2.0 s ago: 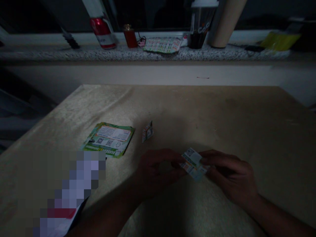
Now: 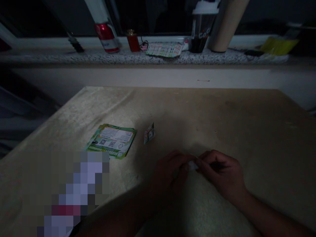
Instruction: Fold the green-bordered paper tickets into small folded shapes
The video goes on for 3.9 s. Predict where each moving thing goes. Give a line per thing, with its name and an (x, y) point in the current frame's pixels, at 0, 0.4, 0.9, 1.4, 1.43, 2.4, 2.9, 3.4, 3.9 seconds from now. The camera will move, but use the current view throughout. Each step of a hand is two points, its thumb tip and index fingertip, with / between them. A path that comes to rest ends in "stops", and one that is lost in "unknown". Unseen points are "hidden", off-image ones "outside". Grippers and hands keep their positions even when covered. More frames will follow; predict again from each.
small folded printed paper ticket: (193, 165) (192, 160) (185, 158) (183, 159) (183, 159) (178, 155) (178, 157) (177, 158) (177, 160)
left hand: (187, 167)/(197, 161) (189, 168)/(194, 159) (185, 162)/(181, 168) (183, 163)/(177, 170) (183, 163)/(177, 170) (177, 159)/(173, 166) (177, 163)/(179, 158) (175, 161)/(176, 161) (175, 162)/(175, 166)
right hand: (196, 162)/(203, 169) (196, 161)/(195, 159) (192, 162)/(190, 155) (192, 160)/(191, 149) (191, 160)/(190, 149) (180, 158)/(179, 158) (182, 161)/(179, 161) (181, 163)/(177, 160) (180, 162)/(179, 168)

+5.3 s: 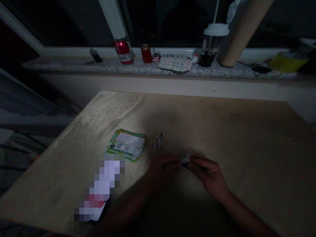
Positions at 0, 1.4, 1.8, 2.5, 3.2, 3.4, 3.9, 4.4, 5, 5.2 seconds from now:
small folded printed paper ticket: (185, 160) (186, 167) (189, 172) (191, 176) (188, 175) (182, 169) (185, 170) (185, 171) (189, 173) (189, 173)
left hand: (181, 165)/(183, 164) (183, 169)/(182, 178) (185, 171)/(182, 182) (188, 174)/(184, 186) (185, 172)/(182, 181) (182, 164)/(179, 173) (181, 169)/(180, 174) (182, 173)/(182, 173) (182, 173)/(180, 177) (183, 172)/(181, 178)
right hand: (187, 165)/(184, 166) (188, 170)/(189, 179) (190, 171)/(195, 185) (191, 170)/(195, 186) (196, 164)/(196, 178) (192, 167)/(190, 160) (187, 174)/(185, 174) (187, 175)/(190, 181) stops

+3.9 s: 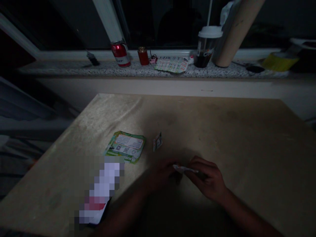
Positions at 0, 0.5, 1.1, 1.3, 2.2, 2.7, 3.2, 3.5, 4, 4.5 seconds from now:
small folded printed paper ticket: (184, 169) (184, 171) (188, 172) (188, 172) (188, 164) (186, 167) (184, 171) (182, 171) (178, 176) (180, 171)
left hand: (180, 169)/(180, 173) (181, 172)/(182, 172) (181, 173)/(180, 176) (182, 171)/(180, 177) (181, 164)/(178, 170) (184, 169)/(182, 172) (186, 169)/(181, 178) (183, 167)/(180, 174) (180, 166)/(176, 173) (182, 162)/(179, 171)
right hand: (187, 173)/(185, 173) (187, 174)/(189, 180) (187, 174)/(192, 181) (187, 174)/(191, 180) (190, 169)/(191, 176) (186, 174)/(191, 183) (185, 176)/(192, 188) (185, 175)/(188, 184) (182, 180)/(191, 189) (185, 174)/(188, 183)

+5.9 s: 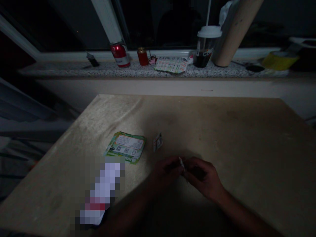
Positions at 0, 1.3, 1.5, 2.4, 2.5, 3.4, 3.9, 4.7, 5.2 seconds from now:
small folded printed paper ticket: (182, 164) (188, 162) (187, 162) (188, 165) (186, 164) stops
left hand: (182, 169)/(184, 160) (181, 166)/(184, 163) (181, 165)/(184, 163) (181, 174)/(188, 163) (181, 175)/(189, 168) (182, 176)/(187, 171) (187, 175)/(184, 162) (181, 167)/(185, 165) (182, 166)/(184, 163)
right hand: (184, 173)/(185, 172) (194, 165)/(187, 170) (190, 173)/(185, 172) (184, 176)/(182, 175) (184, 176)/(181, 176) (184, 174)/(188, 177) (185, 173)/(184, 174) (183, 172)/(185, 177) (183, 172)/(186, 177)

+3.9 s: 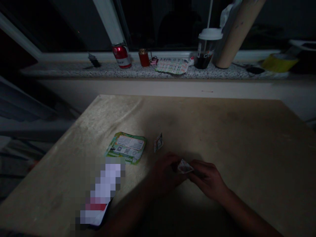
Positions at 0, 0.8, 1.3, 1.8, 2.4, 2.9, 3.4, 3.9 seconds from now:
left hand: (188, 176)/(185, 163) (182, 168)/(186, 166) (182, 167)/(184, 164) (181, 166)/(185, 165) (180, 165)/(184, 164) (179, 162)/(183, 165) (185, 166)/(183, 171) (186, 168)/(183, 176)
right hand: (186, 174)/(185, 175) (183, 173)/(186, 178) (183, 173)/(187, 178) (184, 173)/(184, 177) (183, 173)/(184, 176) (183, 173)/(190, 183) (186, 175)/(192, 189) (189, 173)/(192, 191)

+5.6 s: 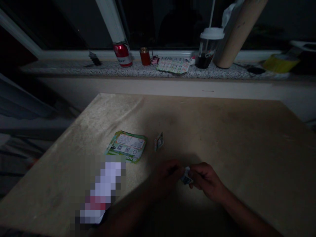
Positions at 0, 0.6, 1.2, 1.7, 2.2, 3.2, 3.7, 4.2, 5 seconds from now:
small folded printed paper ticket: (187, 176) (187, 175) (190, 170) (187, 165) (187, 173) (185, 180) (185, 170) (185, 169) (188, 171)
left hand: (185, 170)/(182, 178) (185, 168)/(181, 179) (184, 173)/(187, 168) (180, 164)/(180, 166) (184, 170)/(186, 172) (185, 170)/(184, 176) (184, 163)/(181, 175) (184, 164)/(182, 177) (186, 169)/(180, 179)
right hand: (188, 173)/(189, 187) (189, 175)/(190, 188) (192, 165)/(198, 176) (188, 170)/(188, 170) (187, 171)/(189, 181) (186, 173)/(193, 185) (187, 165)/(192, 179) (187, 165)/(188, 176) (184, 177)/(190, 186)

